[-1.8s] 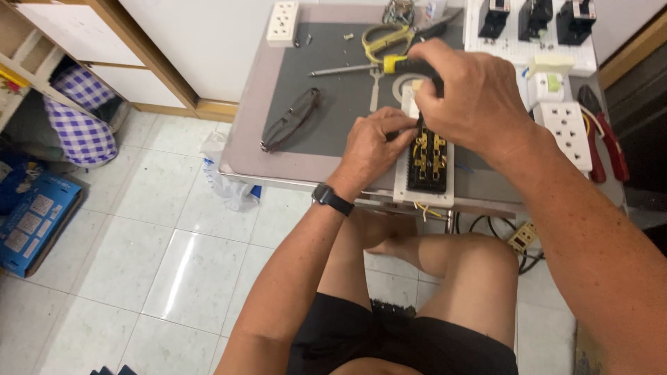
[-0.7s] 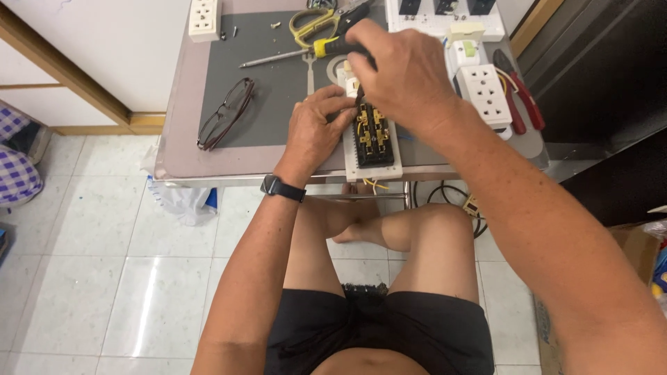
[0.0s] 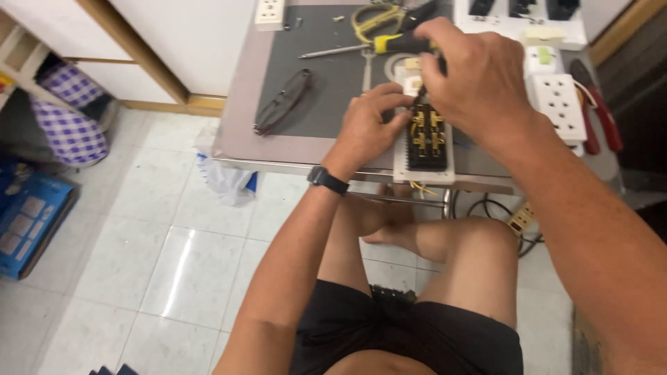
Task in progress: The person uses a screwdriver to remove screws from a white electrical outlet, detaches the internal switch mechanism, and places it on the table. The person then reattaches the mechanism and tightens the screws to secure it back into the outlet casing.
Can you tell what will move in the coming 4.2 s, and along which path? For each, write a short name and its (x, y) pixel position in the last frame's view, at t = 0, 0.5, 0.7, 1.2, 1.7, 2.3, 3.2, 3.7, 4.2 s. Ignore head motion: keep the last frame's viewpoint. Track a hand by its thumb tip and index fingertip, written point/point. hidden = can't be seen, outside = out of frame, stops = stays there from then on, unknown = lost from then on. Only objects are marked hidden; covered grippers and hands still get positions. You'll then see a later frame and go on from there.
small dark screwdriver with blue cap: (436, 69) (434, 66) (436, 67) (425, 69) (420, 72) (429, 66) (515, 77) (517, 123) (499, 110)
left hand: (408, 113)/(413, 102) (405, 115)/(412, 103) (402, 117)/(412, 104) (402, 115)/(411, 105) (409, 113)/(412, 104) (409, 110)/(405, 111) (358, 44)/(353, 46) (290, 8)/(287, 13) (329, 13)/(332, 16)
right hand: (429, 58)/(420, 33) (432, 65)/(419, 32) (440, 61)/(423, 36) (415, 53)/(413, 40) (421, 64)/(404, 40) (424, 56)/(414, 38) (541, 54)/(537, 43) (558, 113)/(556, 105) (530, 104)/(531, 95)

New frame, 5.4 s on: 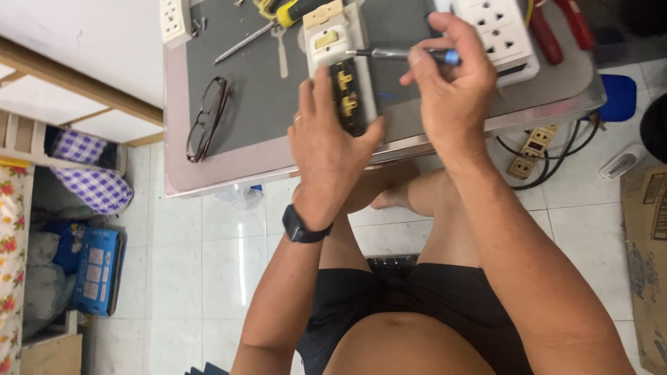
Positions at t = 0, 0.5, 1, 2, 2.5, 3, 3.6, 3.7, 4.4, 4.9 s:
small dark screwdriver with blue cap: (404, 54) (403, 62) (398, 60) (397, 61) (397, 61) (389, 63) (384, 61) (386, 61) stops
black socket mechanism with brass contacts: (348, 96) (329, 93) (317, 84) (280, 65) (239, 21) (143, 7) (185, 75) (183, 77) (186, 65) (177, 74)
white perforated mounting board with switch: (343, 69) (335, 76) (334, 80) (320, 82) stops
left hand: (378, 121)/(320, 68) (339, 113)/(304, 70) (325, 96)/(287, 60) (312, 73)/(293, 32) (252, 6)/outside outside (175, 57)/(154, 49) (162, 52)/(149, 46) (186, 59)/(167, 56) (301, 95)/(294, 114)
right hand: (417, 50)/(429, 21) (416, 53)/(421, 24) (419, 54)/(415, 28) (415, 57)/(413, 32) (413, 57)/(408, 35) (408, 59)/(404, 39) (404, 56)/(399, 40) stops

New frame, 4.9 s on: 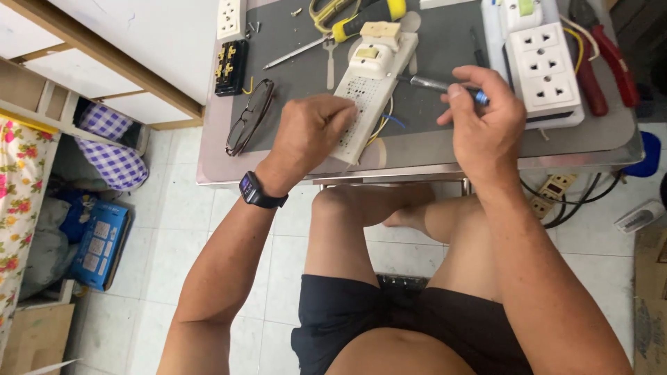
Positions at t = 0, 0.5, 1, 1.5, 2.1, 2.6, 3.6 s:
small dark screwdriver with blue cap: (443, 87) (439, 89) (434, 88) (438, 89) (478, 68) (517, 45) (359, 52)
white perforated mounting board with switch: (371, 94) (371, 94) (371, 94) (371, 94) (390, 100) (394, 120) (397, 136)
left hand: (350, 107)/(340, 124) (224, 5)/(251, 34) (226, 36)/(232, 47) (335, 120)/(312, 96) (391, 127)/(367, 114) (390, 102)/(370, 46) (384, 114)/(367, 64)
right hand: (458, 86)/(453, 73) (458, 89)/(449, 80) (455, 88)/(448, 79) (459, 86)/(457, 68) (497, 79)/(506, 70) (508, 12)/(500, 4) outside/(340, 32)

